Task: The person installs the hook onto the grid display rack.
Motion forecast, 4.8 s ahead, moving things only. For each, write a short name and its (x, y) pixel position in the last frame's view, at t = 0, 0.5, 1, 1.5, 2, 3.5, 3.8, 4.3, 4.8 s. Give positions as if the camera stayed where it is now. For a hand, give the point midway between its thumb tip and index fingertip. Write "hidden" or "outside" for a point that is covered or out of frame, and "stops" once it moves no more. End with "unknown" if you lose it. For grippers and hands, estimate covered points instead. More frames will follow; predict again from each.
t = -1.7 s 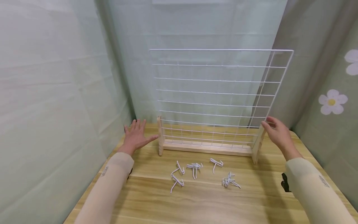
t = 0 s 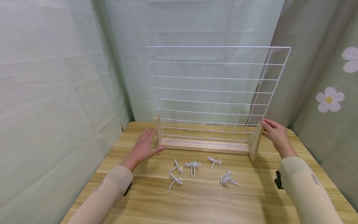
white wire hook: (177, 167) (177, 167) (177, 167) (177, 167) (177, 167) (178, 167) (178, 166) (178, 166) (178, 157)
left hand: (154, 138) (157, 142) (159, 147) (164, 155) (167, 162) (171, 170) (171, 170) (170, 168) (171, 159)

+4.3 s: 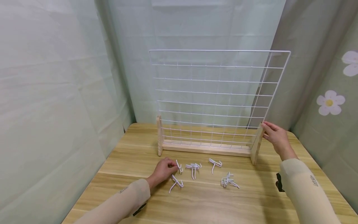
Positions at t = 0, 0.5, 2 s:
white wire hook: (179, 167) (179, 159) (171, 129)
left hand: (171, 169) (172, 160) (165, 130)

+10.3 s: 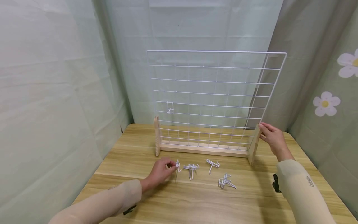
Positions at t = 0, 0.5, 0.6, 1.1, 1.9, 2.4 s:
white wire hook: (178, 167) (180, 154) (181, 150) (185, 140) (185, 126) (183, 119)
left hand: (170, 168) (174, 156) (174, 153) (179, 142) (180, 127) (178, 119)

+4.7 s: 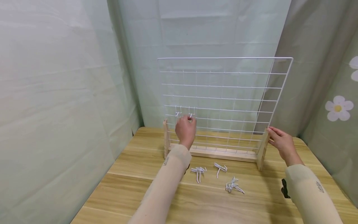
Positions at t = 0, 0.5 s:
left hand: (187, 120) (188, 128)

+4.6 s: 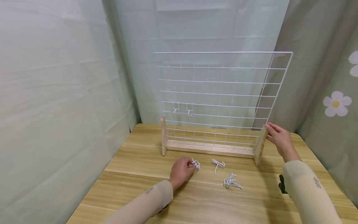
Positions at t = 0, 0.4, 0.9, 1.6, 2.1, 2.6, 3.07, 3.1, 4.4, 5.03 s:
white wire hook: (195, 164) (194, 163) (194, 162) (190, 154) (182, 146) (176, 133) (175, 126) (175, 126) (177, 127) (178, 128)
left hand: (188, 168) (190, 168) (189, 167) (185, 158) (178, 148) (171, 135) (170, 128) (170, 128) (172, 129) (172, 134)

